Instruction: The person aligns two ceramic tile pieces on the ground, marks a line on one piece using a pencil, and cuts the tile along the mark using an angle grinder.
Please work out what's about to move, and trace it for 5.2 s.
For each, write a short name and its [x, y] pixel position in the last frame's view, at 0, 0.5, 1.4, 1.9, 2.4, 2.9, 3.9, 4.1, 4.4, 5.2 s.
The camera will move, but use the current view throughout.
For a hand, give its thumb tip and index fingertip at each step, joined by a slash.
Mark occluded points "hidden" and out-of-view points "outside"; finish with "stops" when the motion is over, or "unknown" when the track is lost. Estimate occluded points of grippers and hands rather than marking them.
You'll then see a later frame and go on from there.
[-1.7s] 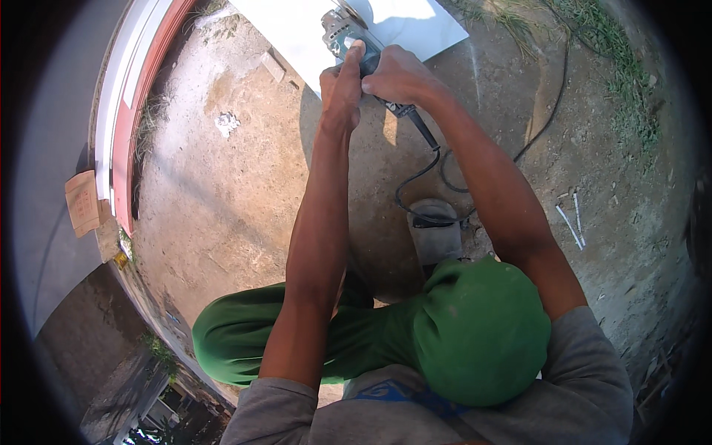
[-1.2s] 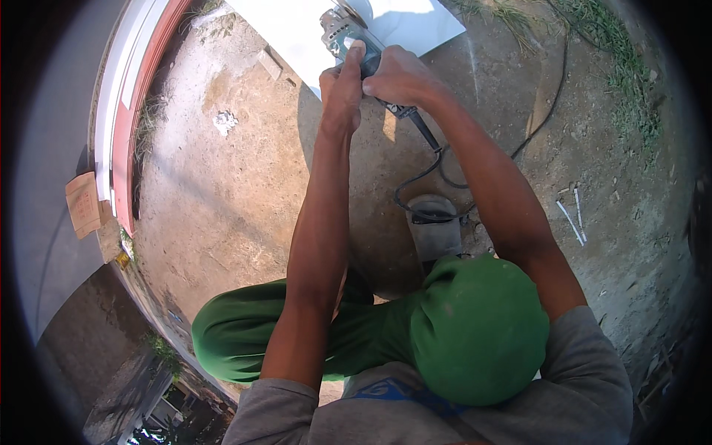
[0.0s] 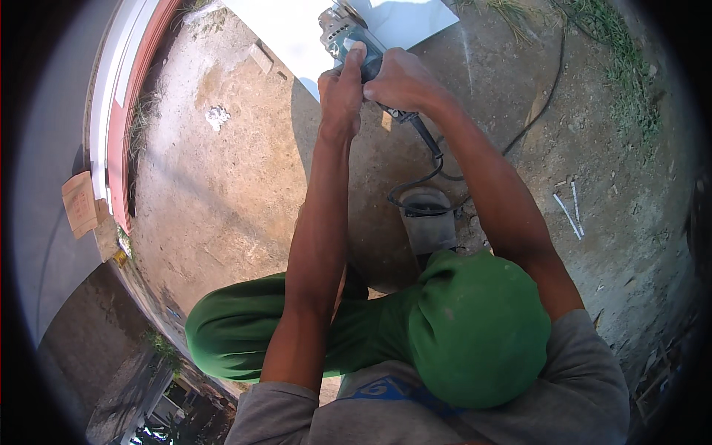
teal angle grinder: [364, 58] [367, 63] [375, 71] [383, 78] [377, 75] [495, 116] [352, 127] [334, 110] [336, 99] [351, 100]
white ceramic tile piece: [287, 22] [287, 22] [287, 22] [287, 22] [286, 24] [295, 39] [276, 63] [271, 57] [274, 62] [296, 82]
left hand: [359, 47]/[372, 64] [365, 55]/[373, 69] [374, 63]/[384, 79] [378, 70]/[389, 83] [327, 79]/[352, 85] [335, 71]/[346, 68] [311, 101]/[316, 94] [318, 98]/[332, 90] [327, 94]/[339, 84] [343, 91]/[343, 87]
right hand: [373, 90]/[392, 90] [379, 95]/[394, 94] [387, 104]/[403, 105] [392, 115]/[408, 115] [385, 114]/[405, 94] [472, 153]/[487, 147] [359, 163]/[380, 151] [346, 150]/[369, 132] [344, 137]/[368, 127] [354, 137]/[378, 131]

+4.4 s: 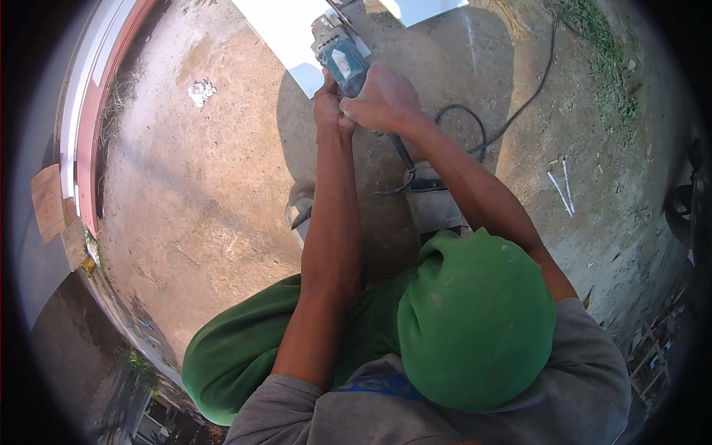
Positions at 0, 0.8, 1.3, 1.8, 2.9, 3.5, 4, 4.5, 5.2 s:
teal angle grinder: [346, 67] [361, 70] [358, 67] [362, 75] [451, 87] [457, 89] [468, 90] [488, 119] [492, 120]
white ceramic tile piece: [284, 24] [310, 45] [309, 47] [308, 48] [305, 31] [302, 27] [296, 26] [280, 18] [280, 18]
left hand: [327, 69]/[340, 61] [342, 68]/[343, 64] [342, 69]/[343, 65] [339, 69]/[342, 64] [338, 43]/[335, 65] [349, 46]/[347, 66] [353, 57]/[355, 78] [511, 126]/[488, 138] [504, 124]/[493, 131]
right hand: [353, 106]/[375, 99] [361, 108]/[384, 105] [361, 106]/[383, 103] [367, 113]/[387, 107] [439, 125]/[454, 119] [442, 128]/[455, 121] [455, 127]/[467, 122] [475, 151]/[496, 141] [504, 155]/[481, 145]

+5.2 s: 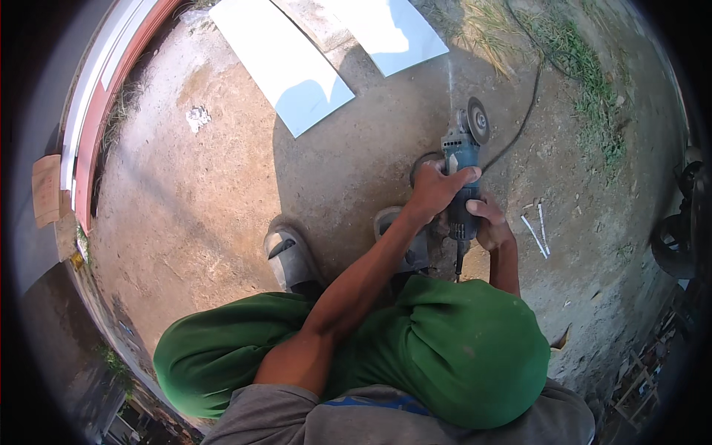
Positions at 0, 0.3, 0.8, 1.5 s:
teal angle grinder: [463, 167] [480, 166] [531, 191] [528, 201]
white ceramic tile piece: [384, 24] [384, 24] [384, 24] outside
left hand: [473, 172]/[465, 177] [488, 167]/[475, 178] [427, 31]/[415, 10] [416, 32]/[402, 7]
right hand: [471, 203]/[452, 191] [494, 199]/[461, 184] [527, 212]/[508, 200] [521, 227]/[504, 210]

